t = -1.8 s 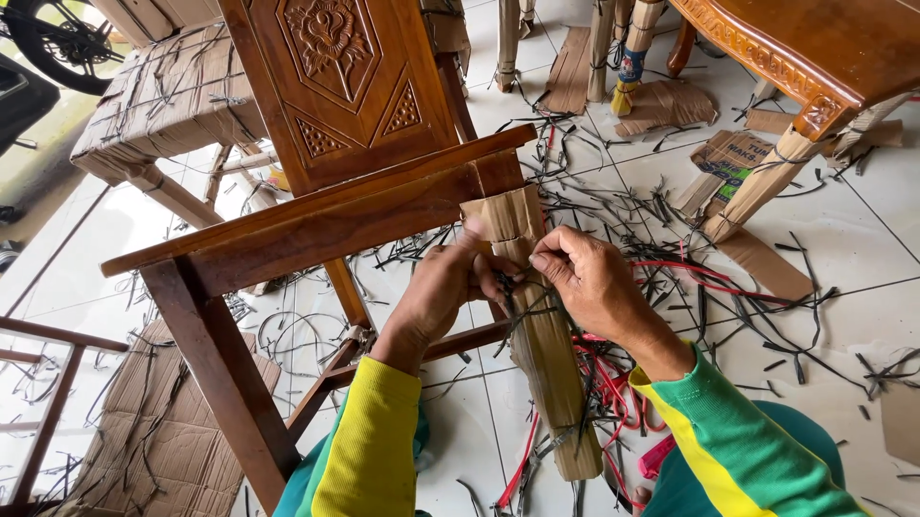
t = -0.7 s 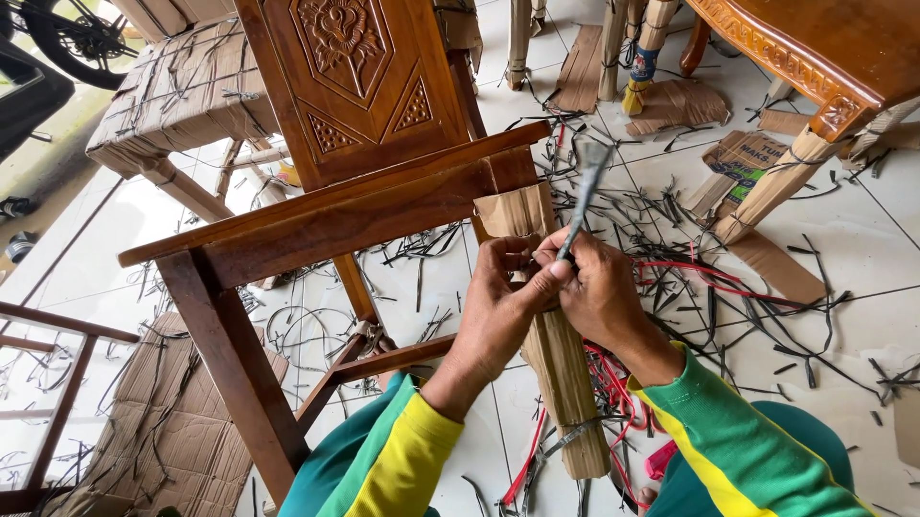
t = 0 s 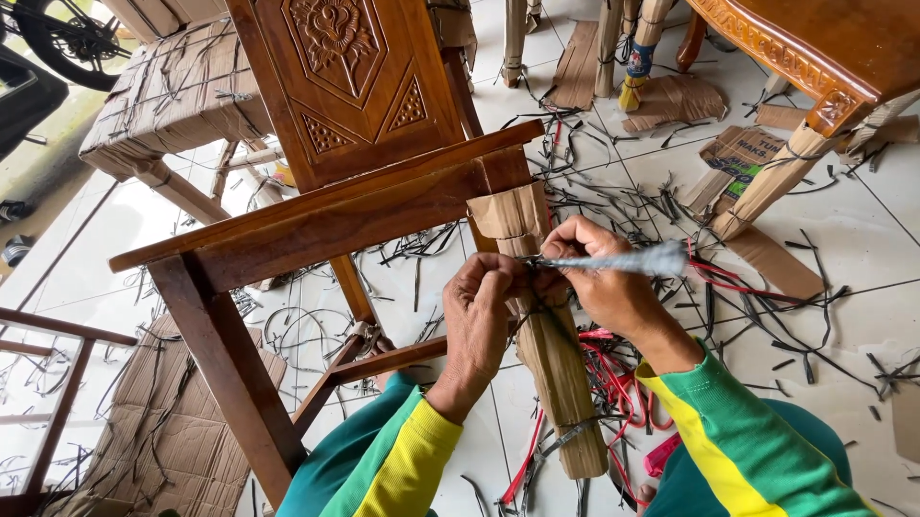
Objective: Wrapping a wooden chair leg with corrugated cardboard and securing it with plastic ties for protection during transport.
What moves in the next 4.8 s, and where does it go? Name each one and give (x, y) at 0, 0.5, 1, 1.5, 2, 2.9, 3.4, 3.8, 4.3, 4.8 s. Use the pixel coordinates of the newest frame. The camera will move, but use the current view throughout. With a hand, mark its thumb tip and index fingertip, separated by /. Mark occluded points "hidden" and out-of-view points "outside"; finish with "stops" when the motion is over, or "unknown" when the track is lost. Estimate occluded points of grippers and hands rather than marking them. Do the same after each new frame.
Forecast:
black plastic tie string: (549, 263) (534, 292) (537, 281) (535, 281) (533, 267) (534, 290) (540, 284) (562, 265) (550, 265) (542, 290)
left hand: (508, 272)/(527, 270) (545, 289)/(524, 264) (530, 288)/(534, 267) (525, 283)/(520, 277) (530, 270)/(523, 269) (529, 279)/(538, 270) (534, 279)/(533, 271) (560, 275)/(561, 256) (538, 280)/(534, 262) (534, 269)/(522, 272)
right hand: (547, 245)/(544, 252) (545, 245)/(542, 260) (551, 257)/(552, 272) (545, 275)/(555, 271) (539, 265)/(527, 246) (546, 276)/(548, 280) (549, 266)/(556, 272) (563, 243)/(564, 254) (566, 239)/(565, 256) (568, 257)/(567, 267)

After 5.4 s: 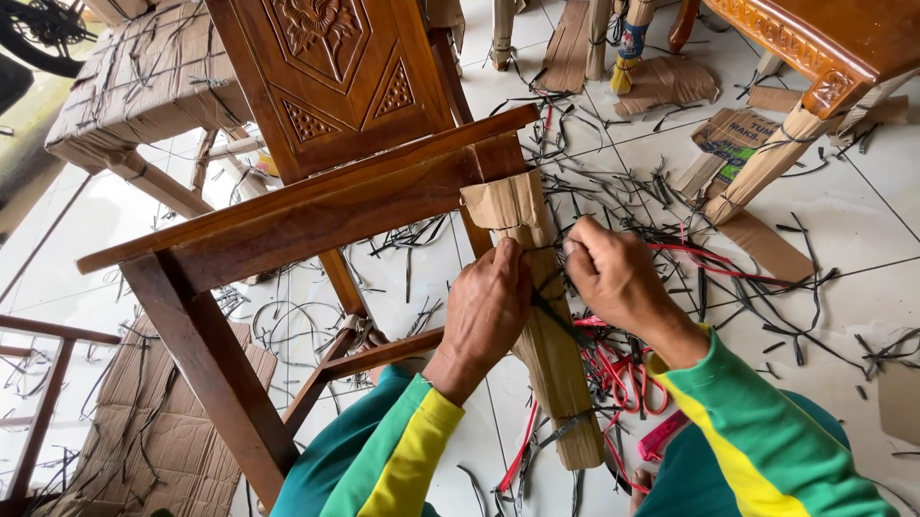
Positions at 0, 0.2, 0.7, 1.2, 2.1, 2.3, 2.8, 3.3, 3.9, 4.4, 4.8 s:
black plastic tie string: (536, 281) (547, 277) (533, 274) (548, 262) (518, 280) (513, 287) (506, 280) (503, 291) (512, 282) stops
left hand: (524, 261)/(517, 266) (543, 268)/(542, 278) (523, 271)/(521, 275) (540, 251)/(538, 252) (504, 266)/(512, 257) (507, 268)/(512, 261) (498, 278)/(507, 269) (508, 269)/(504, 271) (506, 261)/(501, 265) stops
right hand: (572, 242)/(571, 255) (556, 246)/(560, 256) (554, 240)/(554, 255) (558, 242)/(553, 241) (535, 257)/(531, 262) (550, 238)/(541, 246) (561, 241)/(556, 249) (525, 280)/(525, 287) (528, 267)/(524, 271) (524, 281)/(518, 271) (527, 276)/(516, 268)

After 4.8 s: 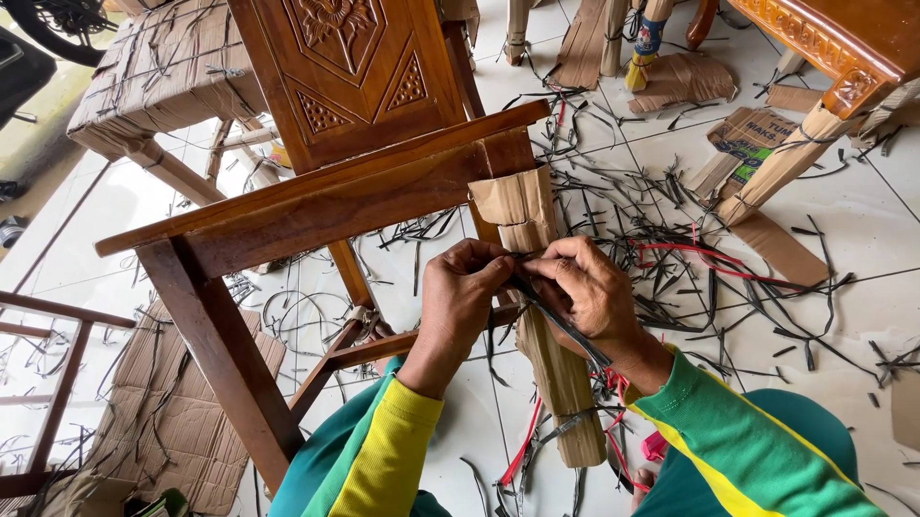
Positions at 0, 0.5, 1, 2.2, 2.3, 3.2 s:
left hand: (510, 257)/(508, 257) (503, 266)/(506, 259) (508, 275)/(484, 232) (516, 272)/(484, 234) (514, 270)/(482, 234) (500, 264)/(476, 240)
right hand: (536, 276)/(525, 267) (536, 270)/(526, 268) (529, 260)/(527, 253) (532, 266)/(532, 259) (536, 264)/(536, 258) (564, 235)/(563, 244)

